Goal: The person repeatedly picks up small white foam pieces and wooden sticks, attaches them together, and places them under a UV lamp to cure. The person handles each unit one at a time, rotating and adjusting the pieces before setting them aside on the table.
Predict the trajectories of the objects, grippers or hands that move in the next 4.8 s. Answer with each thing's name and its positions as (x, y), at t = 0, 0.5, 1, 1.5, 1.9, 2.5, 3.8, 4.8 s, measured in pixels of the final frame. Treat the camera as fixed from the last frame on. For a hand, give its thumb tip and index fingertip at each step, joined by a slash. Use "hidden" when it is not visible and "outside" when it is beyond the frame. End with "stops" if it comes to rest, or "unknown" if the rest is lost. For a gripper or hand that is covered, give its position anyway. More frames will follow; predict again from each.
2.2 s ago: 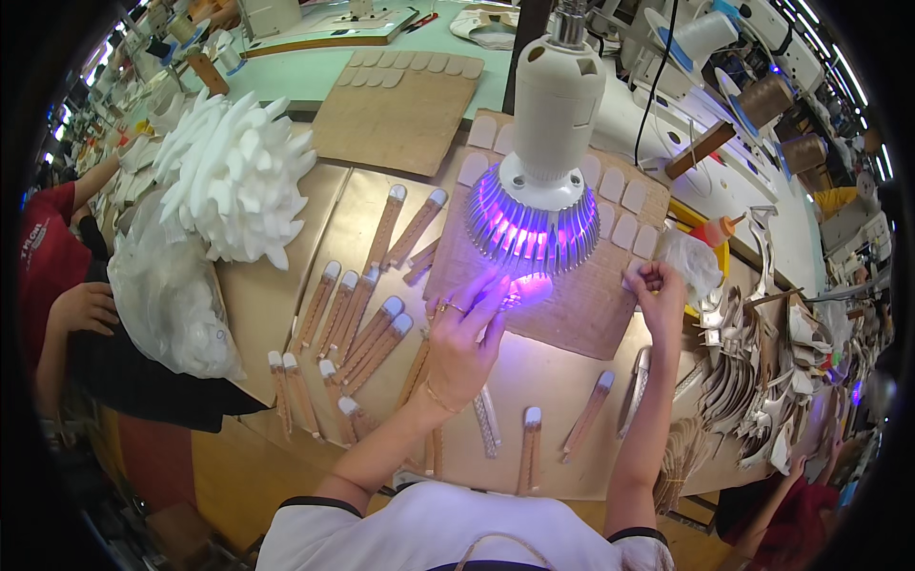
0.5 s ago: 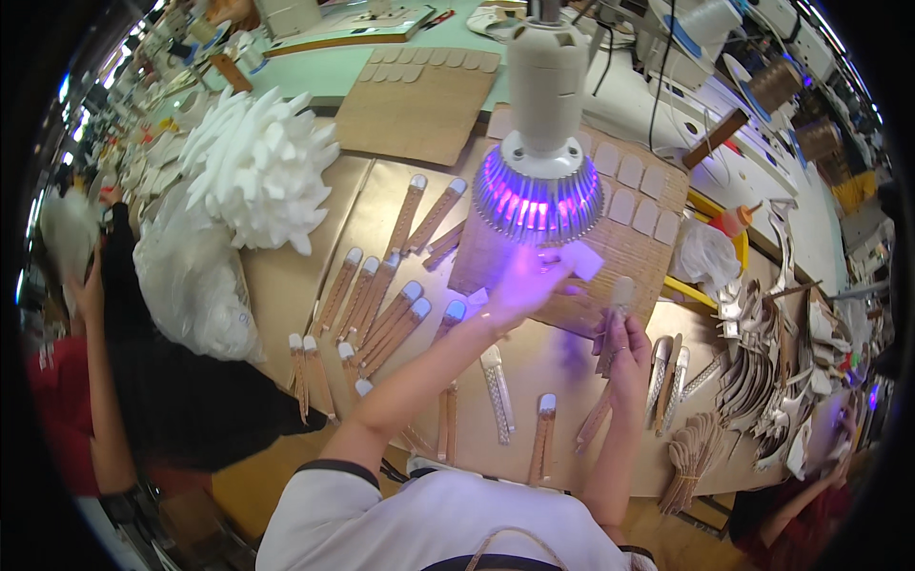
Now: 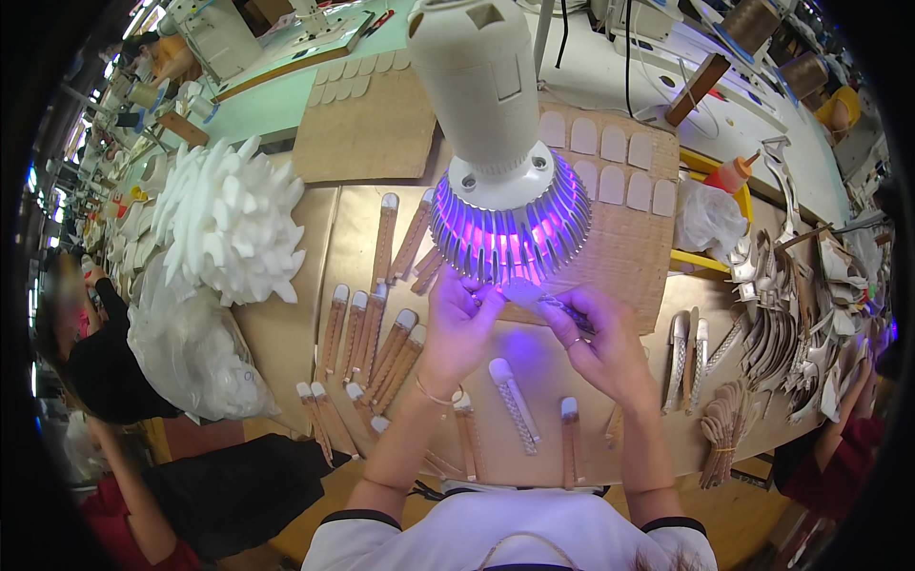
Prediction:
silver braided strap with rounded tip: (555, 305) (558, 305) (541, 298) (541, 294) (538, 294) (541, 295) stops
left hand: (500, 290)/(489, 257) (512, 295)/(493, 252) (485, 292)/(464, 249) (480, 290)/(467, 264) (477, 292)/(458, 316) (477, 291)/(472, 282) (478, 289)/(478, 276) (472, 301)/(462, 268)
right hand: (551, 311)/(555, 308) (552, 313)/(554, 302) (537, 306)/(541, 296) (535, 302)/(535, 291) (533, 304)/(535, 292) (531, 306)/(537, 296) (533, 304)/(532, 292) (529, 307)/(537, 302)

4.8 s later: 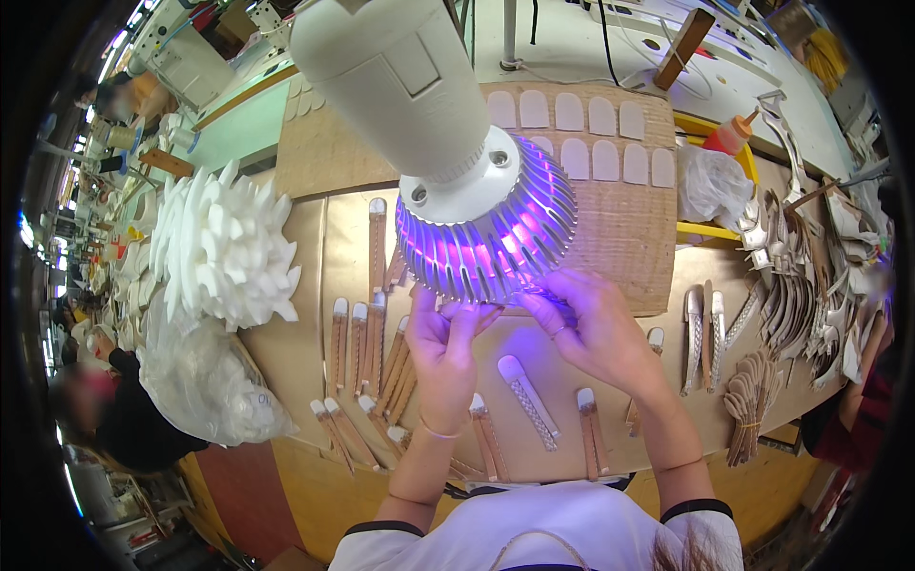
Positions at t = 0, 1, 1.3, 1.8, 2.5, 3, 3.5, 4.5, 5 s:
silver braided strap with rounded tip: (542, 294) (538, 305) (540, 331) (539, 299) stops
small white rounded foam piece: hidden (496, 305) (499, 327) (496, 303) stops
left hand: (468, 304)/(454, 270) (452, 300)/(480, 285) (458, 288)/(476, 277) (463, 290)/(461, 274) (463, 293)/(461, 284) (464, 294)/(461, 287) (490, 307)/(461, 262) (488, 305)/(457, 275) (489, 309)/(458, 260)
right hand: (529, 303)/(537, 296) (531, 317)/(532, 313) (531, 345)/(516, 337) (537, 312)/(536, 302) (533, 312)/(532, 299) (532, 309)/(531, 299) (535, 311)/(534, 302) stops

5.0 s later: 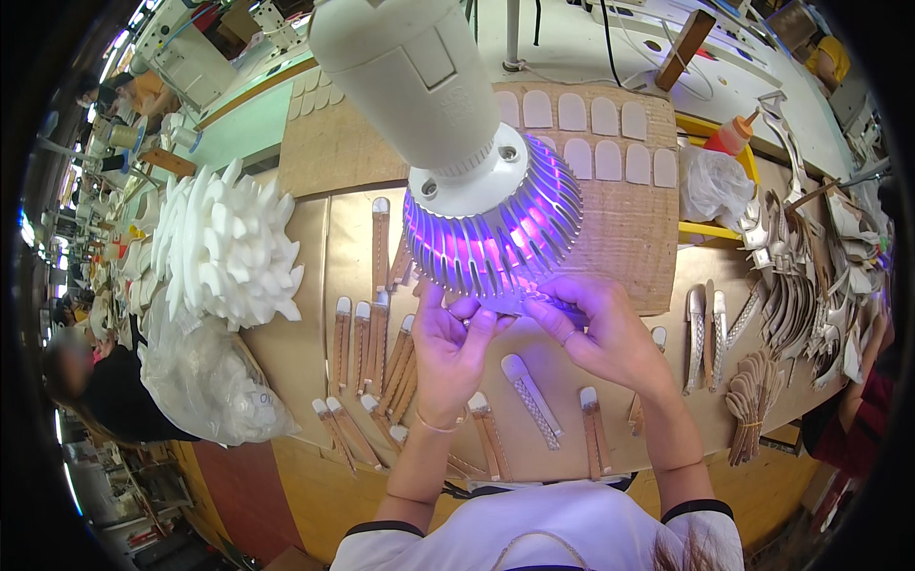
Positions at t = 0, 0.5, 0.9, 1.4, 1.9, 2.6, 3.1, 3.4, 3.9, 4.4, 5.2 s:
silver braided strap with rounded tip: (540, 297) (544, 302) (543, 305) (540, 309) (535, 314) (542, 306) (548, 316) (546, 322) stops
left hand: (493, 307)/(462, 259) (488, 309)/(457, 266) (484, 310)/(449, 274) (481, 315)/(441, 276) (485, 298)/(441, 264) (502, 322)/(504, 308) (500, 321)/(482, 271) (507, 332)/(480, 262) (515, 346)/(484, 267) (492, 346)/(478, 274) (508, 319)/(514, 283)
right hand: (539, 310)/(540, 305) (540, 314)/(536, 311) (534, 315)/(528, 314) (532, 317)/(534, 320) (524, 322)/(528, 327) (538, 318)/(534, 328) (540, 326)/(542, 333) (539, 332)/(541, 337) (538, 336)/(535, 341) (542, 340)/(552, 344) (538, 337)/(548, 344)

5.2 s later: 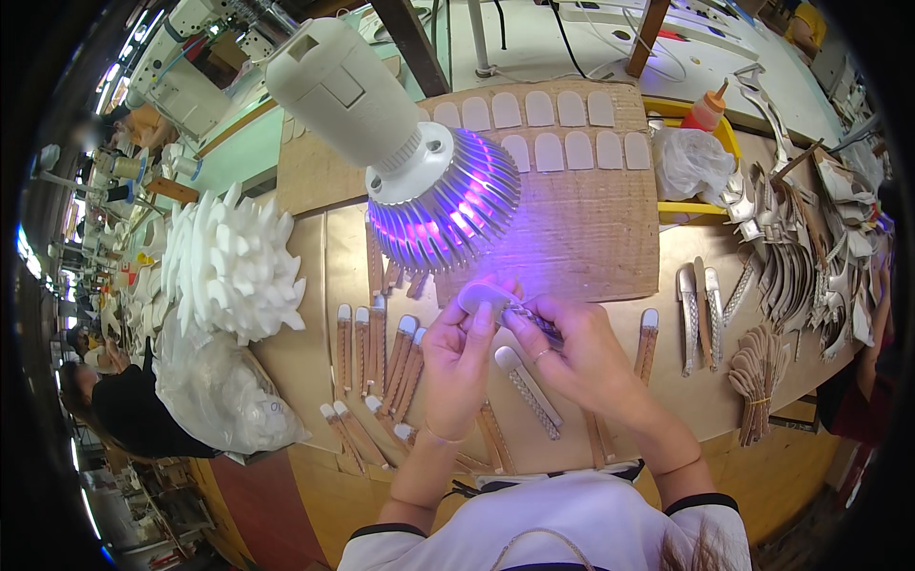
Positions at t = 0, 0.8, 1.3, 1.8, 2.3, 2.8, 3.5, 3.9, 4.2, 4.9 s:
silver braided strap with rounded tip: (525, 313) (537, 306) (556, 292) (570, 294) (566, 330) (570, 323) (538, 316) (521, 319) stops
small white rounded foam piece: (482, 297) (500, 285) (517, 267) (542, 267) (528, 332) (538, 320) (513, 287) (494, 293) (485, 294) (480, 296)
left hand: (489, 308)/(494, 274) (497, 297)/(503, 262) (520, 265)/(538, 252) (521, 265)/(540, 243) (543, 324)/(537, 327) (544, 303)/(541, 314) (506, 305)/(518, 276) (484, 310)/(481, 282) (480, 313)/(477, 277) (480, 312)/(467, 271)
right hand: (519, 323)/(532, 330) (529, 312)/(534, 322) (544, 303)/(551, 316) (563, 304)/(559, 312) (564, 342)/(573, 330) (569, 330)/(582, 326) (538, 316)/(539, 344) (520, 318)/(518, 355) (515, 320)/(519, 340) (513, 325)/(520, 343)

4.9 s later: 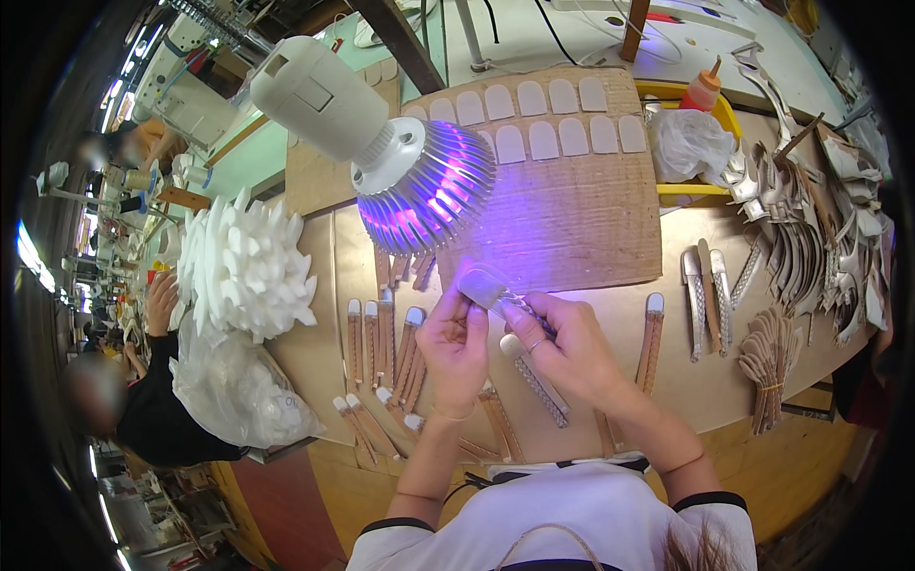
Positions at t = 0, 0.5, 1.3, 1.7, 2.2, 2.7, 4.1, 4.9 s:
silver braided strap with rounded tip: (520, 305) (523, 305) (523, 305) (519, 320) (522, 309) (517, 297) (510, 287) (511, 291)
right hand: (513, 311)/(521, 330) (513, 310)/(520, 328) (514, 312)/(521, 330) (511, 326)/(519, 339) (512, 315)/(523, 332) (508, 305)/(519, 320) (505, 295)/(513, 312) (503, 299)/(512, 316)

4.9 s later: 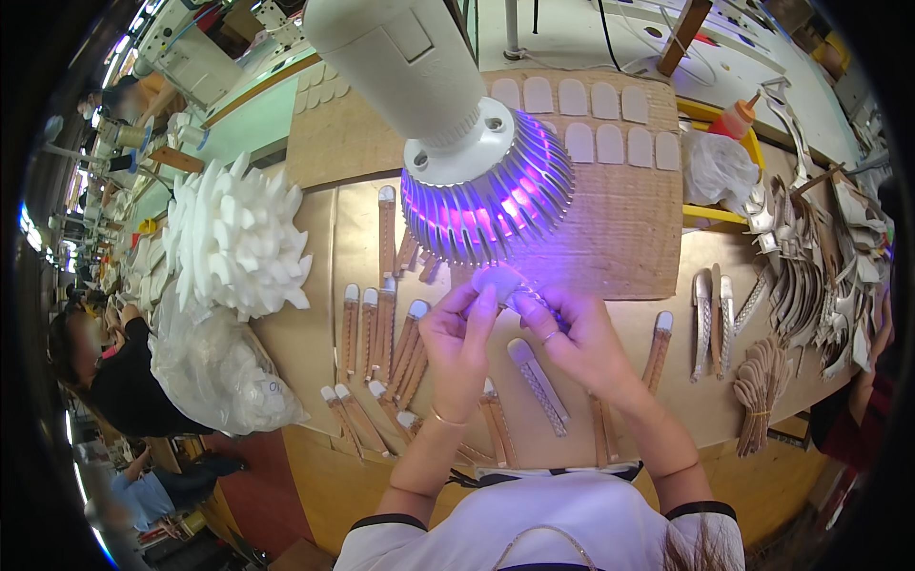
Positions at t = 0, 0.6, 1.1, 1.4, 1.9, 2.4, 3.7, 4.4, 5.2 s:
silver braided strap with rounded tip: (530, 295) (537, 301) (562, 297) (563, 303) (569, 301) (581, 293) (585, 295) (586, 299) (560, 291)
small white rounded foam piece: (496, 280) (504, 277) (529, 275) (539, 272) (539, 274) (549, 268) (555, 267) (561, 267) (511, 272)
left hand: (486, 293)/(499, 272) (497, 276)/(509, 267) (536, 275)/(530, 248) (536, 267)/(545, 259) (539, 273)/(543, 253) (561, 278)/(560, 255) (552, 279)/(561, 248) (554, 299)/(545, 250) (518, 283)/(531, 262)
right hand: (523, 304)/(527, 322) (531, 311)/(530, 322) (556, 308)/(551, 320) (557, 311)/(551, 319) (565, 309)/(558, 314) (576, 303)/(568, 308) (581, 304)/(573, 307) (580, 303)/(568, 315) (551, 299)/(550, 284)

